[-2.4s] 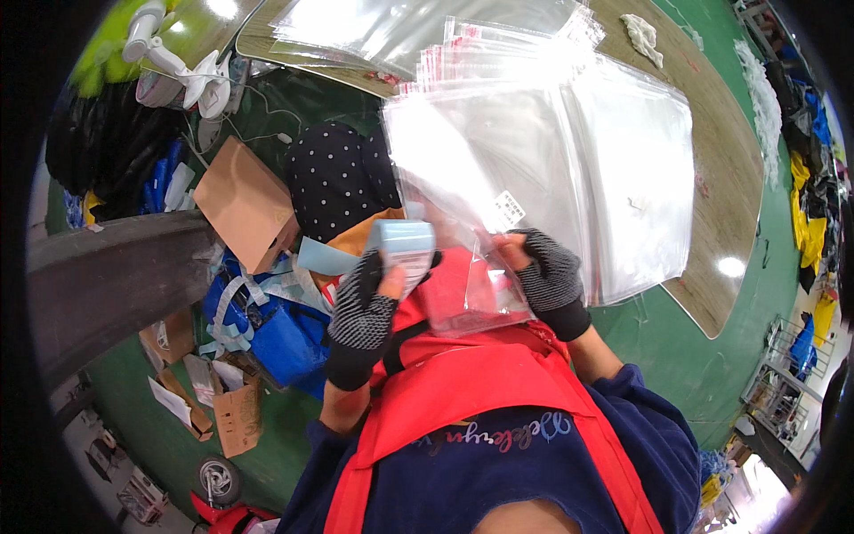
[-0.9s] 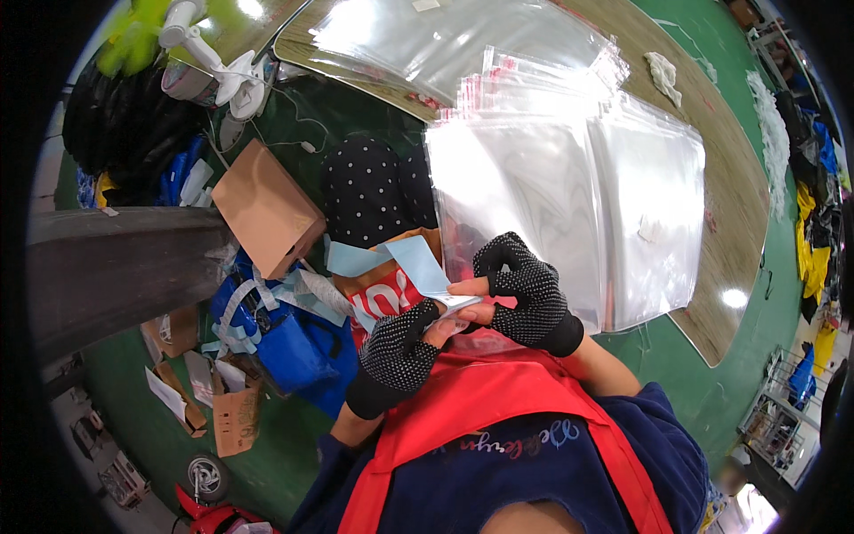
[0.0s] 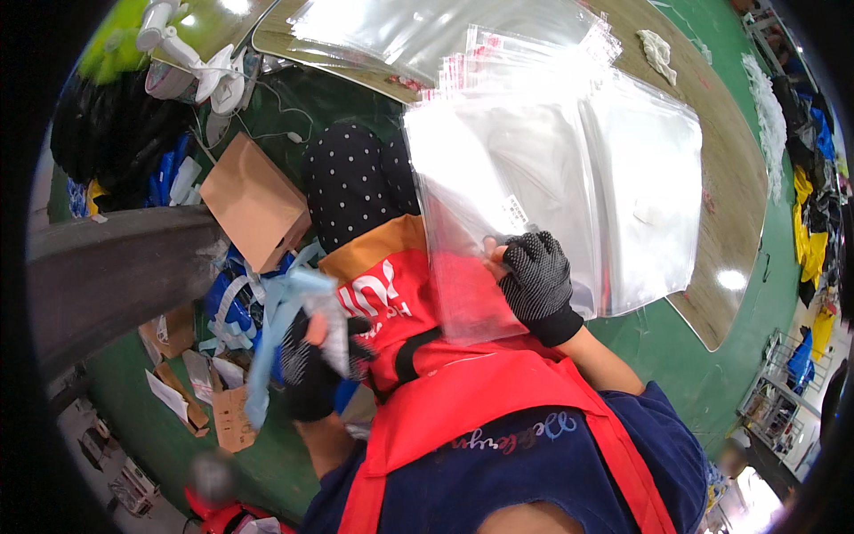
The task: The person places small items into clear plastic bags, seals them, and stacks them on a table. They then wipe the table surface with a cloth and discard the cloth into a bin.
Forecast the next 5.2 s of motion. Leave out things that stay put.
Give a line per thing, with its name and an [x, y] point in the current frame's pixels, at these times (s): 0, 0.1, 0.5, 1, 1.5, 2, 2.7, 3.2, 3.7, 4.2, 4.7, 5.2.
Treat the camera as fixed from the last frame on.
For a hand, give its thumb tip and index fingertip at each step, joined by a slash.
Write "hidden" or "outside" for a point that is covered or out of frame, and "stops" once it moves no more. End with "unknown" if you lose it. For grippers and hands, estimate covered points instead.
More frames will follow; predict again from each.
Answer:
blue-backed label strip: [324, 320] [367, 280] [388, 264] [447, 258] [456, 253] [464, 262] [457, 291] [472, 295] [366, 272] [395, 263] [450, 243] [470, 265]
clear plastic bag: [502, 214] [504, 214] [511, 212] [509, 212] [576, 207] [649, 201] [649, 201] [649, 201] [649, 201] [649, 201] hidden hidden
clear plastic bag: hidden hidden hidden hidden hidden [516, 206] [516, 206] [516, 206] [509, 215] [506, 213] [641, 203] [644, 200]
small white label: [515, 211] [516, 210] [522, 209] [522, 211] [599, 203] [674, 199] hidden hidden hidden hidden hidden hidden
small white label: hidden hidden [378, 246] [451, 257] [460, 250] [474, 241] [470, 291] [498, 257] [525, 218] [524, 218] [656, 202] hidden
small white label: hidden hidden hidden hidden hidden [464, 274] hidden hidden [363, 258] [397, 252] [453, 241] [474, 248]
left hand: [320, 317]/[337, 314] [344, 290]/[362, 283] [373, 259]/[392, 244] [440, 263]/[460, 253] [449, 256]/[466, 254] [461, 292]/[456, 277] [460, 315]/[452, 297] [453, 312]/[449, 292] [365, 278]/[369, 253] [396, 269]/[403, 244] [444, 260]/[445, 236] [459, 300]/[459, 275]
right hand: [484, 275]/[500, 249] [488, 271]/[505, 249] [488, 276]/[505, 260] [516, 269]/[514, 261] [633, 234]/[631, 237] [480, 272]/[492, 221] [483, 296]/[482, 280] [512, 256]/[512, 255] [492, 272]/[498, 253] [497, 267]/[508, 261] [709, 250]/[703, 238] [483, 277]/[487, 250]

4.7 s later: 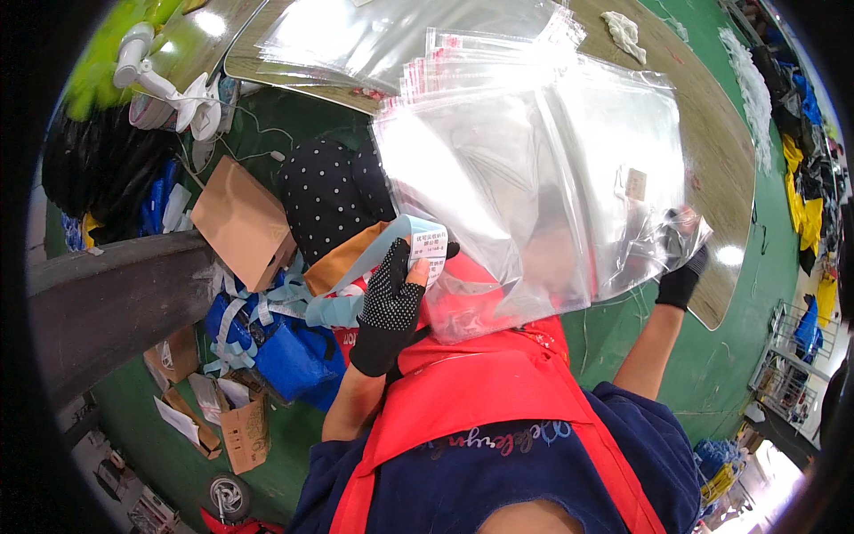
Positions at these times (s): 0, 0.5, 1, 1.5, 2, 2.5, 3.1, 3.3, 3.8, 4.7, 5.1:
blue-backed label strip: [426, 246] [444, 265] [401, 274] [370, 271] [406, 267] [442, 253] [443, 287] [402, 275] [363, 272] [424, 251] [440, 264]
clear plastic bag: hidden [475, 202] [475, 202] [474, 212] [475, 210] [616, 183] [617, 182] [617, 182] [617, 182] hidden hidden
clear plastic bag: hidden hidden hidden hidden hidden [474, 206] [474, 206] [474, 206] [479, 213] [537, 202] [619, 182]
small white label: [428, 243] [446, 248] [506, 203] [495, 218] [497, 218] hidden hidden hidden hidden hidden hidden
small white label: hidden hidden hidden [371, 264] [409, 263] [447, 252] [455, 288] [506, 197] [505, 205] hidden hidden
small white label: hidden hidden hidden hidden hidden hidden hidden [402, 287] [366, 270] [428, 250] [442, 273]
left hand: [420, 262]/[421, 239] [436, 300]/[436, 276] [395, 295]/[398, 276] [365, 282]/[370, 258] [401, 274]/[408, 256] [437, 272]/[443, 251] [443, 311]/[434, 291] [397, 296]/[398, 278] [362, 280]/[372, 262] [420, 259]/[420, 246] [430, 279]/[429, 252]
right hand: [695, 227]/[689, 215] [457, 276]/[458, 249] [512, 219]/[515, 216] [476, 268]/[480, 256] [501, 250]/[500, 247] [656, 241]/[658, 223] [473, 280]/[471, 271] [515, 212]/[516, 208] [480, 259]/[484, 248] [598, 224]/[594, 222] [519, 277]/[545, 216]

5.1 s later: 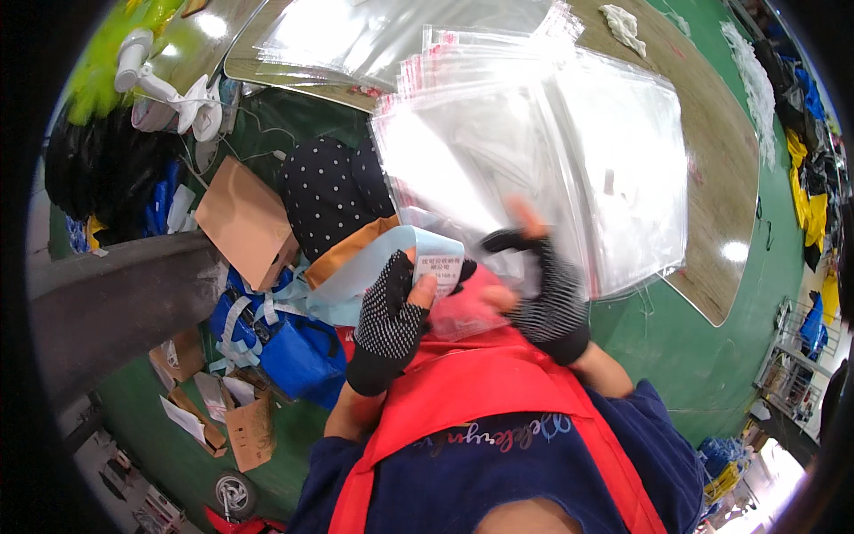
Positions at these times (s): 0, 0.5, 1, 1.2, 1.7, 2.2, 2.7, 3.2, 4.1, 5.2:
blue-backed label strip: [438, 262] [437, 277] [422, 277] [362, 275] [391, 271] [434, 251] [437, 269] [429, 290] [370, 283] [437, 284]
clear plastic bag: [474, 194] [474, 194] [474, 194] [474, 194] [472, 211] [531, 196] [618, 176] [618, 176] [618, 176] hidden
clear plastic bag: hidden hidden hidden hidden hidden hidden [471, 199] [471, 199] [467, 210] [618, 176]
small white label: [439, 271] [441, 277] [484, 209] [483, 206] [493, 207] hidden hidden hidden hidden hidden
small white label: hidden hidden hidden [364, 283] [397, 274] [417, 277] [438, 281] [443, 295] [493, 203] hidden
small white label: hidden hidden hidden hidden hidden hidden hidden hidden [368, 271] [477, 222]
left hand: [427, 277]/[426, 250] [433, 305]/[428, 293] [412, 298]/[410, 284] [358, 285]/[368, 270] [386, 275]/[393, 259] [429, 266]/[426, 252] [434, 290]/[431, 269] [435, 310]/[431, 295] [360, 272]/[378, 255] [428, 306]/[420, 287]
right hand: [516, 274]/[541, 211] [452, 299]/[450, 268] [504, 221]/[509, 220] [487, 228]/[494, 215] [484, 253]/[484, 250] [593, 212]/[586, 208] [466, 289]/[482, 219] [459, 289]/[457, 269] [487, 250]/[488, 246] [491, 226]/[496, 222]

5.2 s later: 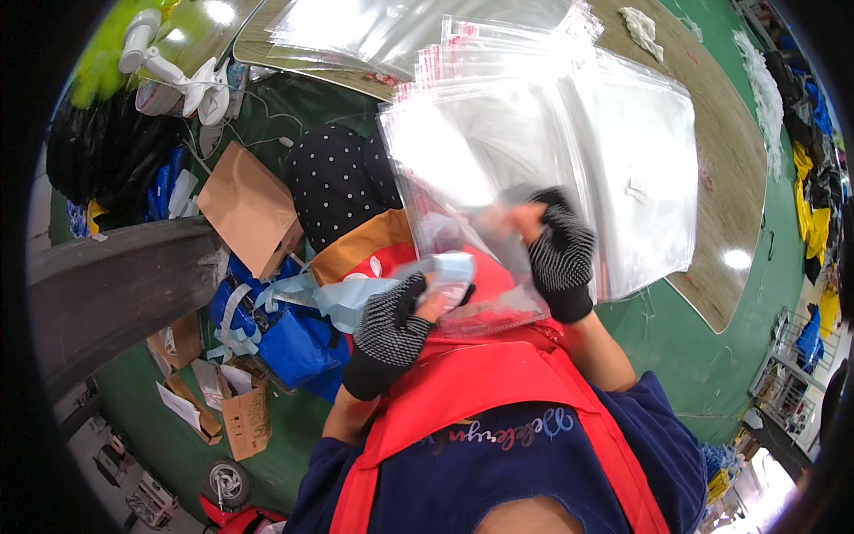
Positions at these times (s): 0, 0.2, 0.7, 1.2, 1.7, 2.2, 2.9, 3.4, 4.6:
blue-backed label strip: [448, 278] [380, 272] [381, 268] [440, 242] [447, 262] [448, 268] [401, 264] [373, 259] [449, 256]
clear plastic bag: [480, 200] [480, 200] [488, 205] [566, 191] [637, 180] [637, 180] [637, 180] [637, 180] hidden
clear plastic bag: hidden hidden hidden hidden [490, 196] [490, 196] [490, 196] [489, 203] [637, 177]
small white label: [494, 216] [498, 199] [506, 202] [576, 183] hidden hidden hidden hidden hidden
small white label: hidden [381, 272] [383, 264] [443, 245] [446, 270] [456, 265] [504, 195] [509, 196] hidden
small white label: hidden hidden hidden hidden hidden hidden [404, 268] [374, 258] [452, 252]
left hand: [438, 299]/[431, 280] [380, 276]/[389, 256] [379, 270]/[393, 252] [438, 253]/[446, 236] [444, 279]/[436, 241] [451, 300]/[454, 284] [405, 281]/[414, 262] [378, 273]/[382, 250] [448, 298]/[437, 275]
right hand: [508, 221]/[512, 218] [496, 222]/[505, 213] [489, 252]/[495, 249] [628, 206]/[617, 210] [480, 265]/[493, 218] [475, 260]/[473, 234] [511, 213]/[515, 207] [485, 255]/[489, 245] [473, 269]/[474, 238]

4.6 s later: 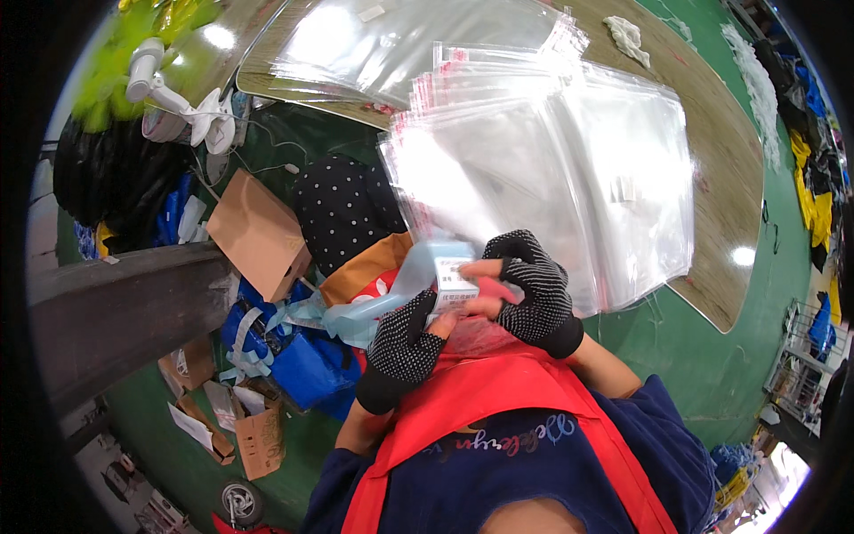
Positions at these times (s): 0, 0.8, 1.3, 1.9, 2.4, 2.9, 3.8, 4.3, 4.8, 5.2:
blue-backed label strip: [451, 275] [383, 279] [448, 261] [460, 276] [458, 284] [427, 266] [421, 263] [424, 265] [368, 271] [442, 255]
clear plastic bag: [483, 207] [482, 224] [520, 212] [541, 208] [541, 208] [541, 208] [552, 215] [622, 189] [631, 190] [631, 190]
clear plastic bag: hidden hidden hidden hidden [468, 234] [468, 234] [468, 234] [468, 234] [482, 232] [506, 219]
small white label: [454, 271] [497, 236] [521, 229] [559, 219] [559, 219] [541, 221] [516, 225] [640, 185] hidden hidden
small white label: hidden [384, 287] [452, 262] [461, 279] [468, 277] [483, 240] [488, 258] [488, 258] [489, 250] hidden
left hand: [452, 315]/[441, 293] [382, 295]/[391, 279] [442, 271]/[451, 252] [456, 295]/[448, 265] [458, 308]/[452, 287] [422, 283]/[431, 264] [417, 282]/[425, 259] [418, 283]/[426, 260] [365, 286]/[372, 262] [425, 267]/[434, 243]
right hand: [473, 286]/[473, 257] [487, 284]/[494, 253] [576, 229]/[570, 232] [483, 284]/[498, 228] [477, 294]/[476, 268] [498, 241]/[508, 239] [562, 244]/[588, 203] [689, 220]/[694, 220] [476, 286]/[489, 274] [560, 239]/[555, 238]

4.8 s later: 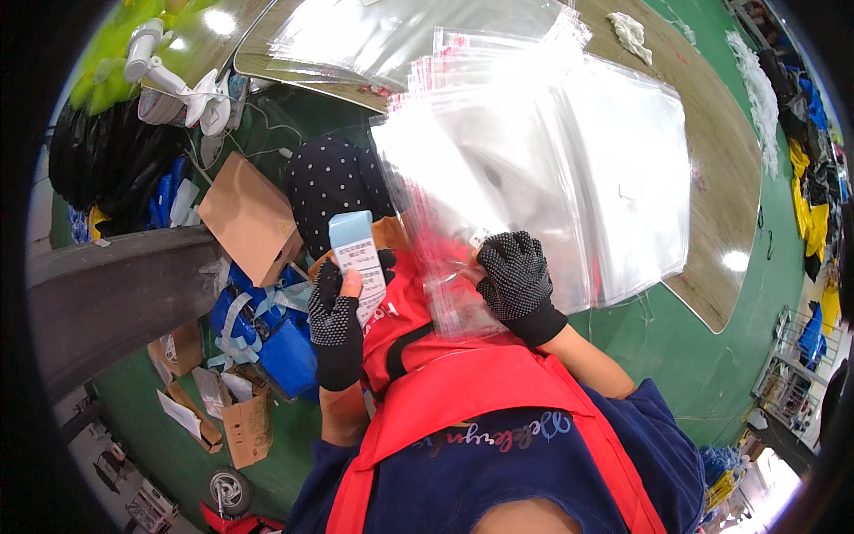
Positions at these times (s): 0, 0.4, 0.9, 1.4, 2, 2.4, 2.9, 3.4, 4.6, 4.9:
blue-backed label strip: [356, 256] [432, 241] [441, 236] [435, 234] [342, 335] [288, 363] [292, 320] [301, 336] [318, 326] [387, 266]
clear plastic bag: [474, 218] [499, 206] [612, 187] [606, 191] [495, 209] [495, 209] [495, 209] [495, 209] [495, 209] hidden
short strip of white labels: hidden hidden hidden hidden hidden hidden [264, 384] [270, 370] [320, 353] [262, 370]
left hand: [353, 271]/[362, 247] [415, 253]/[425, 229] [433, 248]/[446, 232] [432, 249]/[439, 222] [382, 383]/[378, 364] [336, 399]/[322, 376] [275, 364]/[283, 341] [287, 353]/[260, 312] [315, 345]/[319, 333] [247, 333]/[228, 326]
right hand: [466, 274]/[480, 263] [554, 229]/[548, 228] [730, 248]/[734, 235] [542, 227]/[569, 187] [392, 379]/[391, 351] [307, 389]/[325, 366] [267, 207]/[304, 242] [258, 278]/[275, 293] [318, 309]/[313, 295] [430, 51]/[409, 63]

